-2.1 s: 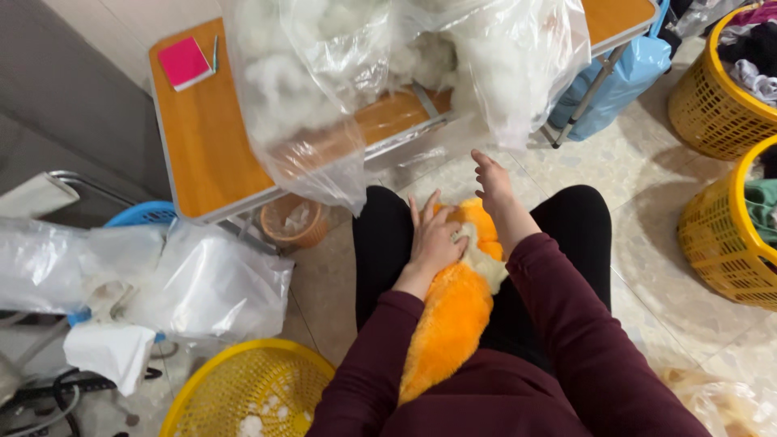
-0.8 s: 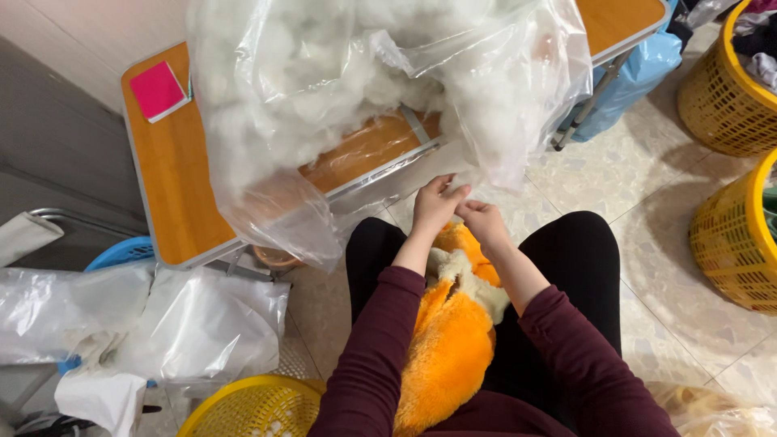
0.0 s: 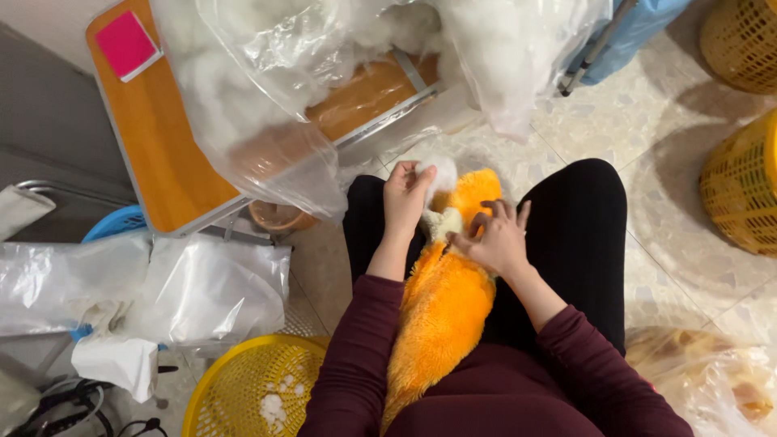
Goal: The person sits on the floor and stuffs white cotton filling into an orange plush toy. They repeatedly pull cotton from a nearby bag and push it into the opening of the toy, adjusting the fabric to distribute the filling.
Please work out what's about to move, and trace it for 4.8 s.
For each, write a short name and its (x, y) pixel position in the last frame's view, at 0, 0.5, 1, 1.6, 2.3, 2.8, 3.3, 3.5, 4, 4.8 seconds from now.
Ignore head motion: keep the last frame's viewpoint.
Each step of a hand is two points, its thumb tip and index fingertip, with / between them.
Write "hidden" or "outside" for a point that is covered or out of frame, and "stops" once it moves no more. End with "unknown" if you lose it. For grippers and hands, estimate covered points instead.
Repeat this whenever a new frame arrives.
white cotton tuft: (437, 174) (459, 234) hidden hidden hidden hidden hidden hidden hidden hidden
left hand: (432, 170)/(425, 169) (455, 240)/(446, 227) (446, 242)/(443, 216) (447, 252)/(448, 223) (451, 242)/(449, 218) (457, 233)/(447, 225) (450, 231)/(454, 224) (442, 231)/(452, 221) (453, 249)/(459, 217) (453, 249)/(457, 203)
right hand: (452, 239)/(478, 238) (473, 235)/(474, 233) (483, 239)/(480, 239) (485, 239)/(481, 243) (485, 242)/(479, 249) (482, 244)/(476, 250) (463, 252)/(481, 215) (470, 250)/(479, 220) (474, 248)/(480, 233) (472, 251)/(484, 238)

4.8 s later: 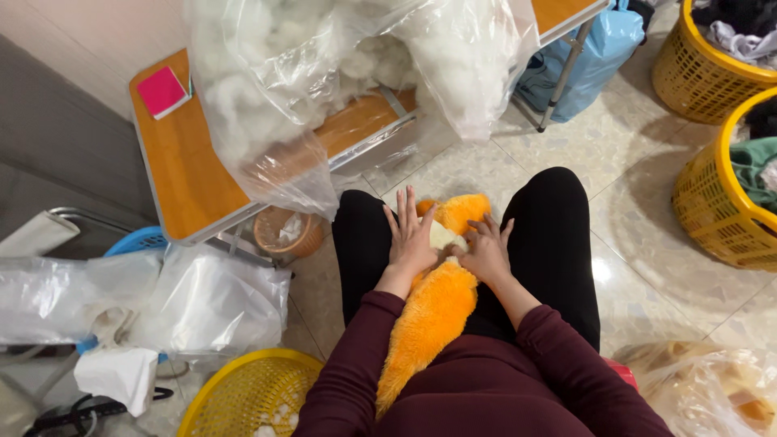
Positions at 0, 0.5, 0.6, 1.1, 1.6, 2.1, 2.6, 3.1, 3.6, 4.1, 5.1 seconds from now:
orange plush toy: (438, 294) (437, 293) (435, 293) (426, 298) (433, 289) (426, 297) (431, 299) (433, 298) (434, 300) (436, 289) (444, 277)
white cotton tuft: hidden hidden hidden hidden hidden (376, 112) (444, 240) hidden hidden hidden hidden
left hand: (434, 246)/(435, 204) (444, 226)/(438, 209) (439, 222)/(434, 207) (401, 142)/(393, 137) (352, 65)/(353, 81) (371, 123)/(373, 125) (432, 243)/(428, 240) (432, 235)/(426, 239) (429, 237)/(422, 220) (431, 235)/(437, 219) (437, 232)/(440, 222)

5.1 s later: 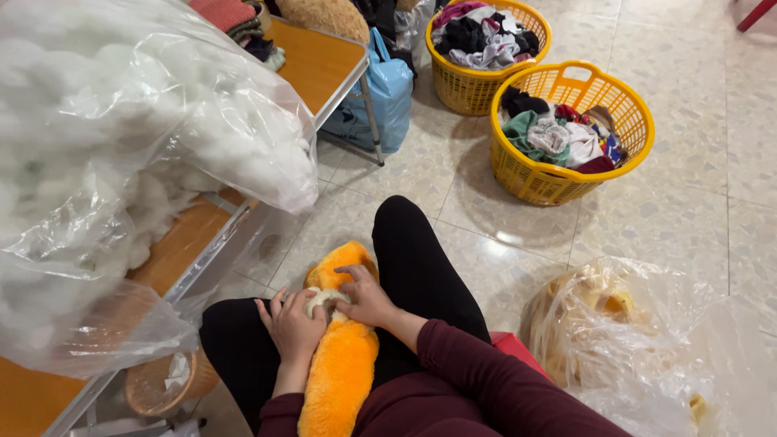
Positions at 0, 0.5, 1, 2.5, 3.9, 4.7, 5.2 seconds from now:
orange plush toy: (341, 345) (341, 348) (335, 367) (343, 370) (336, 373) (331, 387) (336, 387)
white cotton tuft: hidden hidden hidden hidden (148, 207) (314, 317) hidden
left hand: (314, 307)/(313, 296) (318, 316)/(308, 293) (321, 321)/(300, 294) (320, 317)/(316, 311) (149, 219)/(156, 220) (313, 328)/(306, 332) (323, 340)/(313, 343)

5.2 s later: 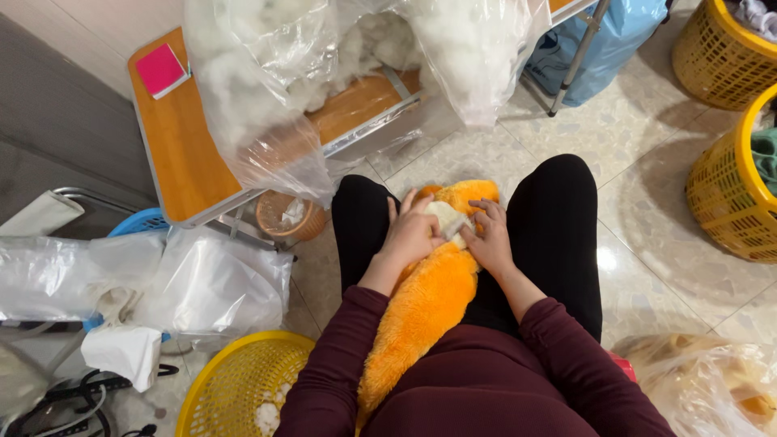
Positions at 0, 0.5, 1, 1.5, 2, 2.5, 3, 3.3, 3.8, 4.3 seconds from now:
white cotton tuft: hidden hidden hidden hidden (343, 78) (443, 205) hidden hidden hidden hidden
left hand: (442, 243)/(433, 241) (448, 236)/(447, 196) (445, 201)/(434, 171) (304, 60)/(313, 72) (343, 86)/(343, 89) (441, 206)/(437, 201) (442, 212)/(435, 193) (455, 230)/(449, 199) (426, 210)/(428, 198) (428, 211)/(430, 212)

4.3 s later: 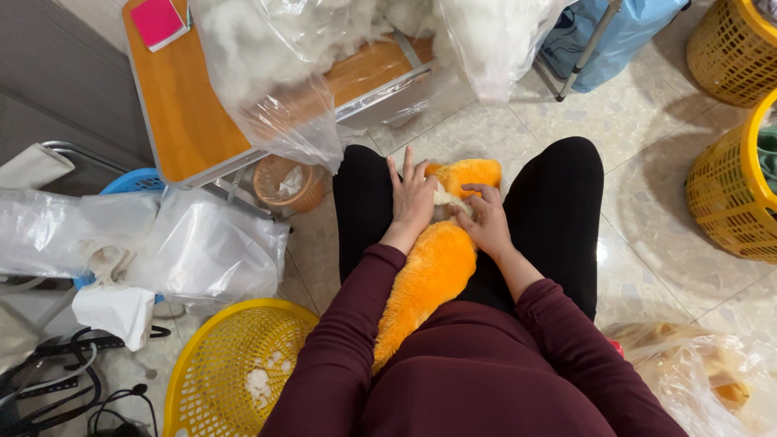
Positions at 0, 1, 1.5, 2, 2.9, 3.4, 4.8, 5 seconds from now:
orange plush toy: (435, 256) (433, 257) (432, 244) (429, 245) (435, 247) (445, 232) stops
left hand: (431, 188)/(433, 189) (443, 200)/(443, 191) (417, 168)/(411, 166) (419, 169)/(412, 166) (449, 192)/(444, 186) (453, 185)/(449, 179) stops
right hand: (456, 212)/(465, 207) (457, 208)/(461, 200) (463, 200)/(468, 183) (456, 211)/(465, 196) stops

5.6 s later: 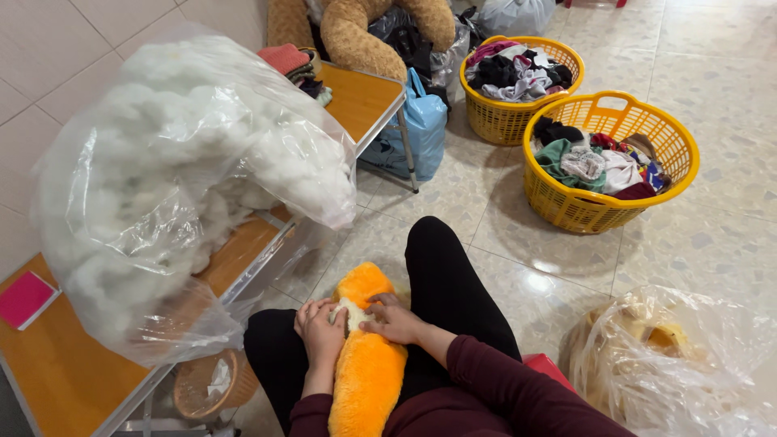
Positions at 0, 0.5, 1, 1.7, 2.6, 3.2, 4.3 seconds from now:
orange plush toy: (368, 352) (367, 358) (367, 359) (367, 359) (368, 351) (369, 356) (366, 375)
left hand: (344, 311)/(338, 308) (343, 313)/(336, 309) (343, 314)/(337, 311) (344, 312)/(336, 310) (346, 310)/(338, 306) (344, 323)/(332, 324) (340, 329)/(336, 323)

